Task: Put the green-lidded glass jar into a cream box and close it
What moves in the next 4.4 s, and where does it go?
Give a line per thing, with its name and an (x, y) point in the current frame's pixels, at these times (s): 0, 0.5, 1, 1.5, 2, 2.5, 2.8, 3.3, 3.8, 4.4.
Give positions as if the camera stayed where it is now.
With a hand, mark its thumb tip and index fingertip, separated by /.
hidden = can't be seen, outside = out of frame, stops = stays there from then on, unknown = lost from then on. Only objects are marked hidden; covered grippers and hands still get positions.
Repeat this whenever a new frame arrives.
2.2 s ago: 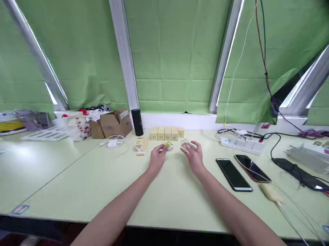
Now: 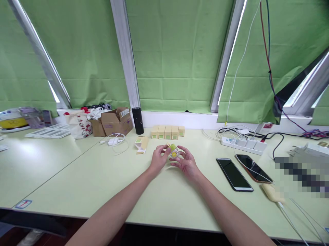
green jar lid: (173, 148) (174, 150) (175, 151) (176, 148) (177, 148) (179, 148) (177, 148) (176, 149) (174, 150) (176, 157)
left hand: (171, 148)/(170, 147) (172, 149)/(171, 147) (172, 150)/(172, 147) (175, 154)/(174, 147) (175, 153)/(173, 145) (171, 151)/(172, 146) (171, 151)/(172, 146) (175, 155)/(173, 145) (175, 156)/(173, 146) (177, 162)/(178, 155)
right hand: (175, 158)/(178, 147) (174, 158)/(178, 148) (173, 159)/(179, 147) (175, 154)/(179, 148) (179, 152)/(180, 147) (184, 150)/(181, 147) (182, 151)/(182, 146) (176, 156)/(183, 144) (180, 155)/(184, 144) (186, 151)/(189, 145)

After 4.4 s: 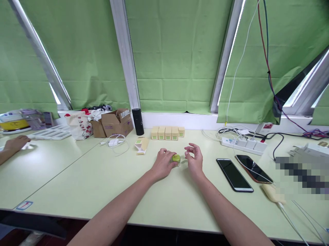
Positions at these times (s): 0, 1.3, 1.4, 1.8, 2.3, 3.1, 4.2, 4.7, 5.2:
cream cardboard box: (142, 145) (146, 142) (149, 139) (171, 142) (180, 148) (173, 150) (170, 146) (171, 147) (173, 147)
left hand: (177, 163)/(178, 156) (145, 147)/(144, 141) (148, 145)/(147, 139) (167, 150)/(168, 146) (174, 159)/(175, 155) (167, 154)/(170, 149) (166, 147)/(161, 139) (166, 147)/(162, 142) (166, 149)/(165, 142)
right hand: (186, 152)/(189, 145) (185, 152)/(188, 146) (184, 152)/(187, 146) (176, 153)/(178, 148) (177, 154)/(181, 151) (183, 156)/(182, 142) (184, 155)/(182, 144) (182, 156)/(176, 147) (182, 153)/(177, 148)

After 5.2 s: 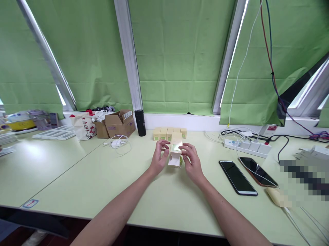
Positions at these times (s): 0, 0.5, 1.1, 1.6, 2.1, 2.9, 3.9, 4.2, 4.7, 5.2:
left hand: (168, 150)/(167, 143) (174, 155)/(173, 146) (172, 152)/(172, 145) (175, 153)/(173, 146) (180, 165)/(178, 144) (176, 156)/(175, 145) (174, 152)/(172, 147) stops

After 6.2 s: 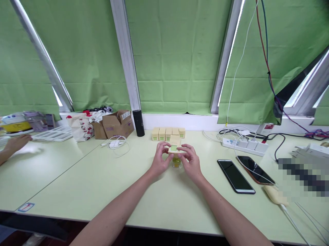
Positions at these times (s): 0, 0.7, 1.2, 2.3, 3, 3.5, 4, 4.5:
green jar lid: (176, 160) (176, 160) (176, 160) (176, 159) (180, 157) (188, 144) (180, 148) (180, 148)
small glass jar: (176, 165) (176, 165) (176, 165) (175, 164) (180, 161) (186, 146) (179, 150) (179, 151)
cream cardboard box: (175, 146) (176, 142) (170, 144) (166, 153) (168, 157) (173, 159) (176, 163) (175, 164)
left hand: (173, 154)/(171, 147) (173, 153)/(171, 144) (171, 150)/(167, 143) (164, 152)/(160, 144) (164, 149)/(165, 145) (168, 155)/(169, 146) (172, 157)/(173, 147) (170, 157)/(172, 148)
right hand: (179, 153)/(177, 150) (177, 158)/(174, 150) (178, 162)/(172, 149) (179, 165)/(177, 157) (183, 162)/(181, 156) (188, 151)/(190, 143) (182, 154)/(183, 146) (182, 154)/(182, 146)

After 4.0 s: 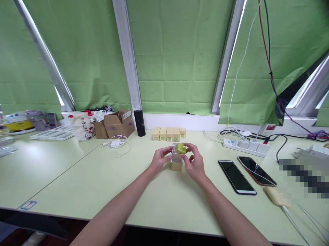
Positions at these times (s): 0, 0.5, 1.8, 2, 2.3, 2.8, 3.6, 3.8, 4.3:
green jar lid: (181, 148) (181, 148) (176, 157) (176, 157) (176, 159) stops
small glass jar: (179, 150) (180, 151) (176, 160) (176, 161) hidden hidden hidden hidden hidden
right hand: (183, 154)/(184, 146) (183, 154)/(183, 146) (180, 159)/(178, 158) (181, 156)/(178, 158) (180, 157)/(178, 159) (179, 158)/(177, 160) (185, 155)/(181, 154) (190, 154)/(186, 150) (188, 155)/(187, 148)

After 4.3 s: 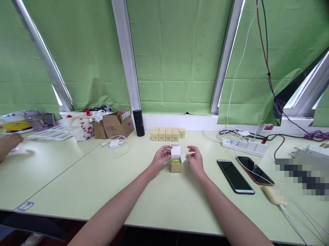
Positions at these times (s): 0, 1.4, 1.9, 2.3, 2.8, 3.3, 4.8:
right hand: (187, 155)/(186, 148) (183, 157)/(184, 149) (179, 156)/(182, 150) (178, 157)/(182, 150) (178, 157)/(182, 151) (178, 158)/(181, 151) (179, 160)/(180, 160)

